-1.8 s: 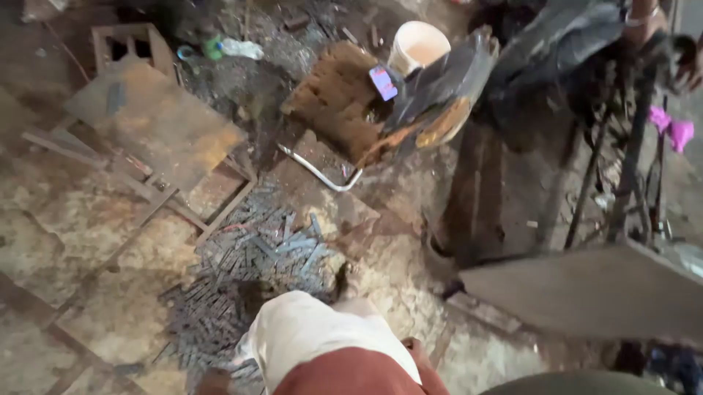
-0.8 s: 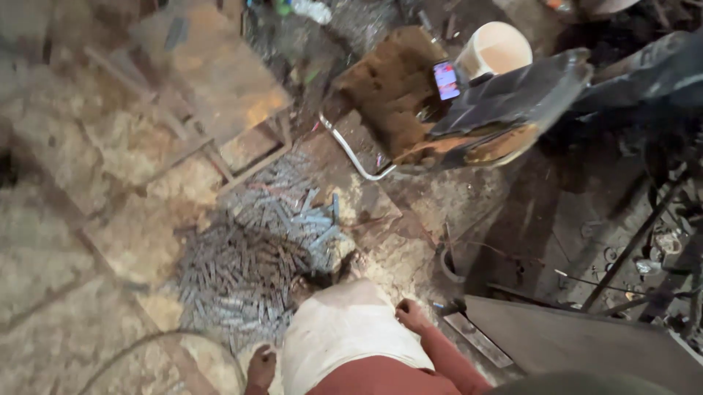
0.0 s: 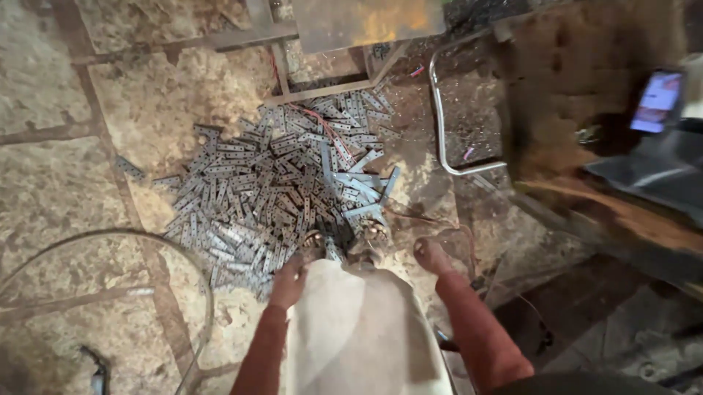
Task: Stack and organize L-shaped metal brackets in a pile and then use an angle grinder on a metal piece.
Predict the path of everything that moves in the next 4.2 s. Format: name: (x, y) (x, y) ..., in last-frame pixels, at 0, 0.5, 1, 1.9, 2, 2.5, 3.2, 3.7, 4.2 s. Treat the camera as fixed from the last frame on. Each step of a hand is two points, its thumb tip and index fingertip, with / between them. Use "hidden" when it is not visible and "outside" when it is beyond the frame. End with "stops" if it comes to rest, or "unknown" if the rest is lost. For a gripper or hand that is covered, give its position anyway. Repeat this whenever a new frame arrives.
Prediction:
stack of flat metal strips: (326, 162) (326, 162) (334, 142) (319, 148) (319, 148) (324, 145) (335, 144) (333, 144) (323, 146)
left hand: (307, 269)/(303, 259) (333, 172)/(330, 168) (338, 158)/(320, 143) (323, 156)/(323, 149) (323, 154)/(326, 151) (329, 153)/(315, 136) (329, 157)/(327, 142) stops
right hand: (416, 251)/(417, 244) (381, 160)/(378, 155) (383, 159)/(379, 153) (378, 173)/(377, 161) (380, 167)/(380, 158) (345, 135)/(344, 131) (329, 151)/(335, 139) (326, 154)/(331, 137) (327, 155)/(322, 134)

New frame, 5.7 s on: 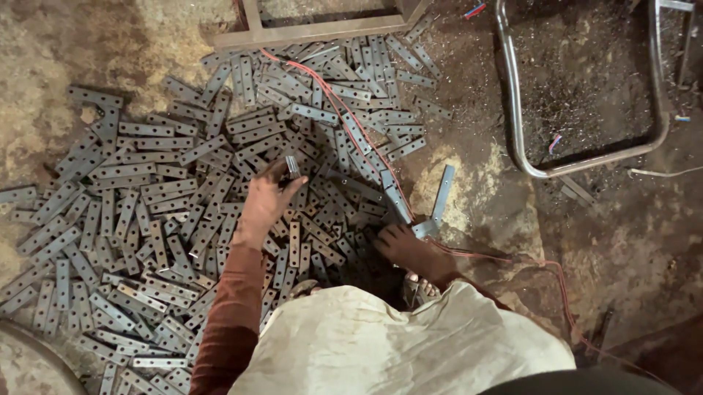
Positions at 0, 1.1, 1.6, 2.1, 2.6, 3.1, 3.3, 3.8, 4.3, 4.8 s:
stack of flat metal strips: (291, 168) (291, 168) (295, 170) (298, 168) (300, 166) (300, 163) (302, 164) (298, 163) (305, 172) (304, 169)
right hand: (390, 253)/(377, 239) (399, 218)/(406, 204) (391, 213)/(400, 199) (393, 214)/(401, 199) (398, 214)/(408, 200) (399, 205)/(407, 179) (402, 204)/(400, 193) (473, 183)/(468, 174) (459, 193)/(457, 185) (361, 198)/(357, 188)

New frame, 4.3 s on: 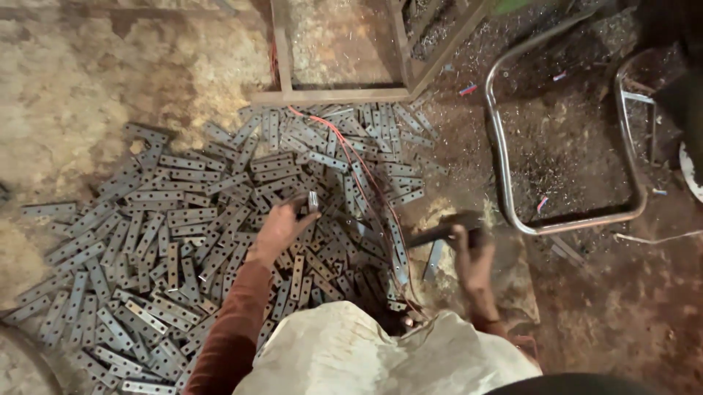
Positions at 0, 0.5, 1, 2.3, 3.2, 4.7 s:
plain blue-grey metal strip: (434, 259) (434, 259) (434, 259) (434, 259) (434, 259) (442, 227)
left hand: (317, 214)/(310, 195) (317, 213)/(305, 192) (317, 213)/(309, 193) (312, 223)/(315, 202) (318, 218)/(305, 200) (313, 222)/(301, 207)
right hand: (456, 224)/(454, 216) (363, 227)/(359, 217) (357, 220)/(359, 208) (315, 223)/(315, 201) (386, 229)/(397, 217) (443, 233)/(455, 229)

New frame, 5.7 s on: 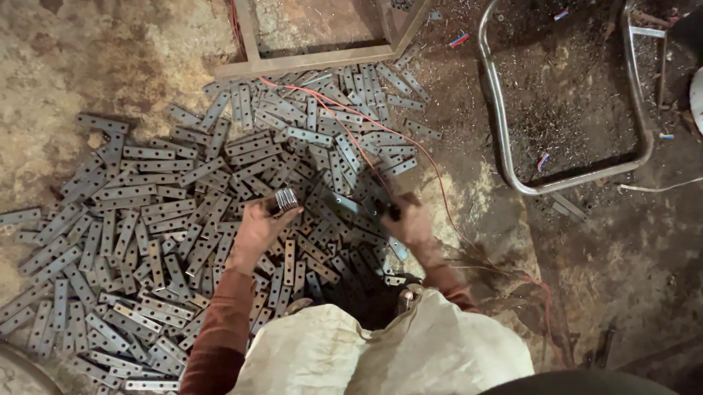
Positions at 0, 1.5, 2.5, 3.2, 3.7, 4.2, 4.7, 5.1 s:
stack of flat metal strips: (285, 200) (288, 198) (304, 199) (305, 206) (292, 205) (299, 199) (264, 221) (247, 221)
plain blue-grey metal strip: (390, 208) (360, 184) (318, 196) hidden hidden hidden hidden hidden
left hand: (300, 211)/(286, 199) (302, 209)/(290, 189) (298, 213)/(299, 188) (303, 217)/(299, 196) (307, 218)/(303, 210) (318, 198)/(309, 184) (317, 305)/(313, 286) (305, 319)/(307, 312)
right hand: (386, 215)/(393, 201) (359, 196)/(355, 187) (310, 211)/(309, 187) (306, 218)/(297, 191) (294, 232)/(273, 213) (292, 228)/(279, 215) (273, 225)/(271, 212) (262, 224)/(258, 212)

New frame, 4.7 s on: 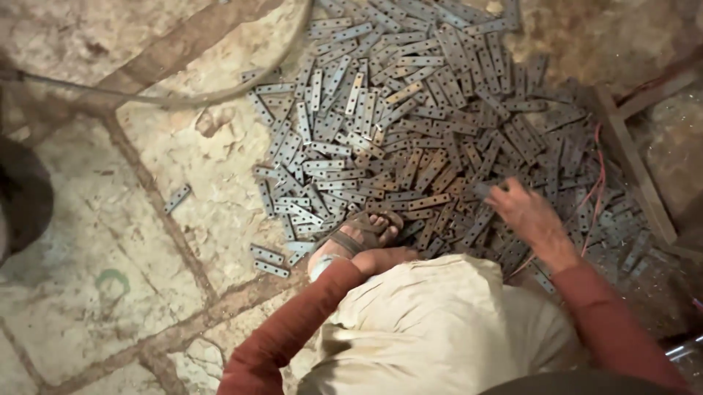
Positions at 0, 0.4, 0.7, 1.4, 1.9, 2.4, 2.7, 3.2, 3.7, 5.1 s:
stack of flat metal strips: (488, 192) (490, 179) (495, 149) (505, 176) (502, 177) (492, 164) (490, 165) (484, 168) (480, 180) (468, 204)
left hand: (408, 266)/(420, 254) (401, 261)/(396, 258) (414, 272)/(414, 261) (388, 215)/(388, 208) (482, 159)/(480, 146) (492, 181)/(499, 162) (487, 187)/(506, 162) (472, 188)/(488, 172) (482, 195)/(479, 181) (466, 231)/(469, 220)
right hand: (488, 201)/(500, 196) (494, 193)/(504, 185) (502, 164)/(513, 155) (512, 180)/(526, 168) (503, 186)/(518, 176) (492, 182)/(528, 140) (489, 181)/(502, 170) (485, 182)/(501, 167) (480, 194)/(497, 175) (465, 217)/(466, 198)

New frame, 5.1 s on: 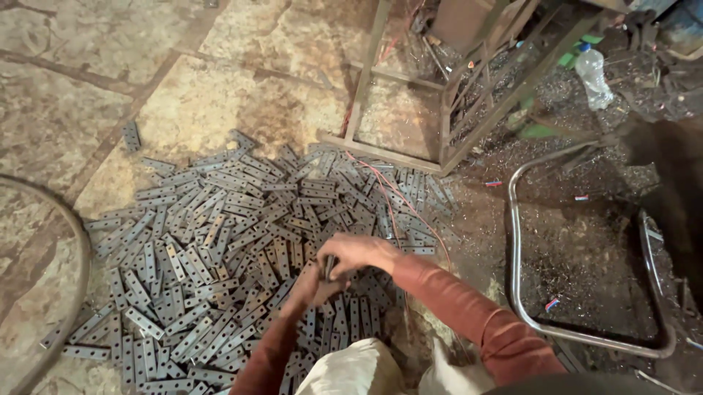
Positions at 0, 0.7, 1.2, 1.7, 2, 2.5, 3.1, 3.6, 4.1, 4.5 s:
stack of flat metal strips: (328, 269) (286, 320) (261, 357) outside outside outside outside outside outside outside
left hand: (347, 285)/(345, 275) (310, 326)/(308, 326) (288, 354)/(279, 352) outside outside outside outside outside outside outside
right hand: (332, 280)/(322, 268) (331, 268)/(324, 249) (322, 249)/(325, 241) (457, 387)/(457, 368) outside outside outside outside outside outside/(334, 375)

